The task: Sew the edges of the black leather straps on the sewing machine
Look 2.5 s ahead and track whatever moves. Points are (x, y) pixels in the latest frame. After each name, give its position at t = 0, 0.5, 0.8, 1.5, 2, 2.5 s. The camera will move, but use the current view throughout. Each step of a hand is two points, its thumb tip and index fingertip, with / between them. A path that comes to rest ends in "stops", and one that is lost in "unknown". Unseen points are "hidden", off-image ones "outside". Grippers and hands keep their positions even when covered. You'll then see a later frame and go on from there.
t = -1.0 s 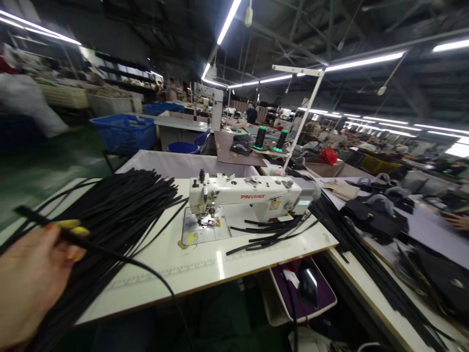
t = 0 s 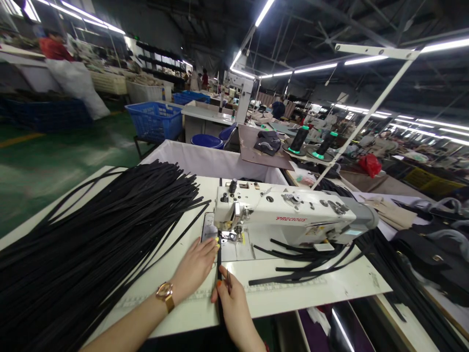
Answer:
black leather strap: (219, 269) (219, 268) (219, 268) (221, 269) (222, 263) (220, 247)
left hand: (212, 257)/(221, 247) (211, 257)/(221, 247) (212, 257)/(221, 248) (212, 256)/(221, 246) (221, 211)/(225, 206) (201, 223)/(198, 227)

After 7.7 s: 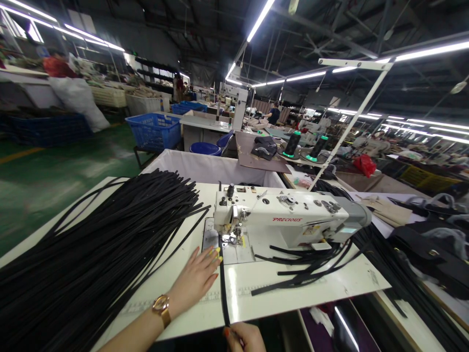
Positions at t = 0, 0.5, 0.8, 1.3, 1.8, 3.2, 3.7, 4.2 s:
left hand: (217, 273)/(223, 260) (216, 273)/(223, 260) (216, 273)/(223, 260) (216, 274)/(224, 260) (216, 273)/(224, 260) (218, 264)/(223, 251) (218, 229)/(220, 232) (217, 235)/(217, 232)

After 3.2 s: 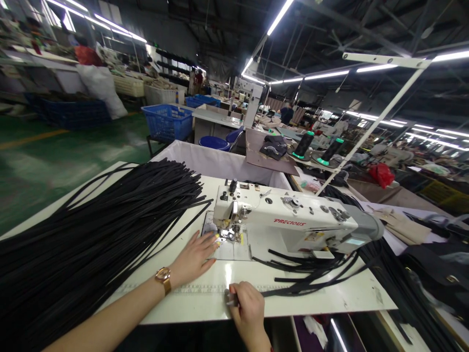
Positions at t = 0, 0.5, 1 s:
left hand: (213, 258)/(221, 246) (217, 224)/(219, 226) (216, 229)/(216, 227)

